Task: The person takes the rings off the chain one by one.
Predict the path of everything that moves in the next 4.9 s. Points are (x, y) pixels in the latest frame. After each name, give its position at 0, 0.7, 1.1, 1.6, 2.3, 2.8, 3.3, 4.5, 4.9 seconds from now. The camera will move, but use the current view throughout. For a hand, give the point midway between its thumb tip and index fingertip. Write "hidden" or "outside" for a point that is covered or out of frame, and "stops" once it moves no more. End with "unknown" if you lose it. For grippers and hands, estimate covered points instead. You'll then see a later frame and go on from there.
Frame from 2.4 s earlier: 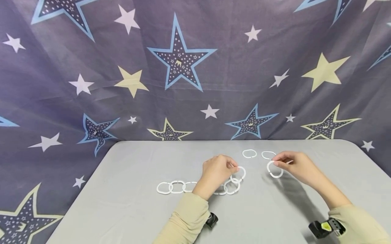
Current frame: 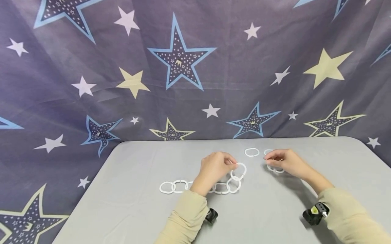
white plastic ring: (239, 171) (236, 170) (236, 171) (235, 171) (232, 169) (230, 170) (226, 172) (218, 180) (220, 182)
white plastic ring: (234, 184) (232, 183) (232, 184) (231, 182) (230, 181) (228, 181) (227, 180) stops
chain of white plastic rings: (193, 186) (202, 187) (202, 187) (203, 186) (201, 187) (201, 188) (200, 188) (205, 189) (206, 190)
left hand: (234, 164) (231, 163) (231, 163) (229, 163) (226, 162) (223, 163) (220, 167) (210, 176) (211, 179)
right hand: (261, 160) (243, 172) (235, 175) (228, 177) (223, 178) (222, 178) (222, 178) stops

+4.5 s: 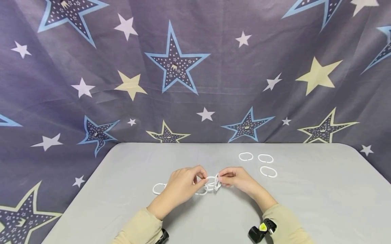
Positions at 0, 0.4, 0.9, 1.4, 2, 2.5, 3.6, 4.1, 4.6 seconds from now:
white plastic ring: (210, 182) (212, 184) (211, 186) (210, 189) (210, 189) (209, 188) (207, 170) (211, 164) (215, 160)
chain of white plastic rings: (197, 191) (198, 192) (196, 188) (195, 188) (196, 189) (195, 189) (188, 188) stops
left hand: (203, 178) (203, 181) (204, 185) (204, 189) (203, 191) (203, 190) (203, 164) (208, 158) (211, 155)

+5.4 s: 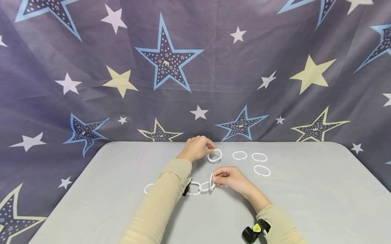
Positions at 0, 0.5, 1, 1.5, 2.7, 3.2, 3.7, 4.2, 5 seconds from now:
white plastic ring: (214, 156) (218, 154) (222, 156) stops
chain of white plastic rings: (191, 188) (191, 189) (194, 189) (195, 189) (186, 188) (182, 188) stops
left hand: (211, 150) (215, 149) (219, 151) (221, 150) (210, 154) (203, 168) (201, 180) stops

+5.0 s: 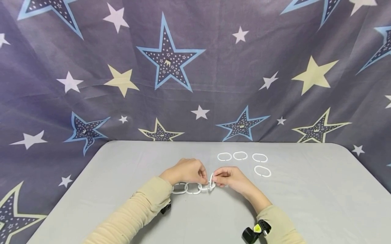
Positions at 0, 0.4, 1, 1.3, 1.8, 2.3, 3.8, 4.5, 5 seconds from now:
left hand: (202, 182) (201, 181) (200, 178) (199, 177) (196, 177) (196, 177) (199, 183) stops

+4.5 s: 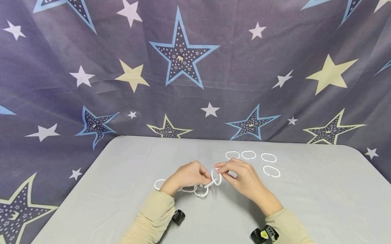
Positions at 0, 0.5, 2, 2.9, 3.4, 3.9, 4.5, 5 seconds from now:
white plastic ring: (216, 176) (218, 174) (242, 161) (248, 164) (249, 166) (250, 166) stops
left hand: (207, 182) (206, 180) (206, 173) stops
right hand: (216, 172) (218, 169) (240, 156) (246, 159) stops

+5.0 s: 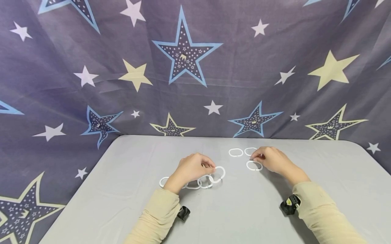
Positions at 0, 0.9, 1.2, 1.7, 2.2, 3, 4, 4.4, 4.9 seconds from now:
left hand: (212, 168) (211, 168) (211, 167) (210, 167) (209, 166) (205, 165) (200, 163) stops
right hand: (249, 158) (244, 162) (238, 166) (231, 170) (227, 173) (214, 182) (199, 182) (195, 182) (193, 181)

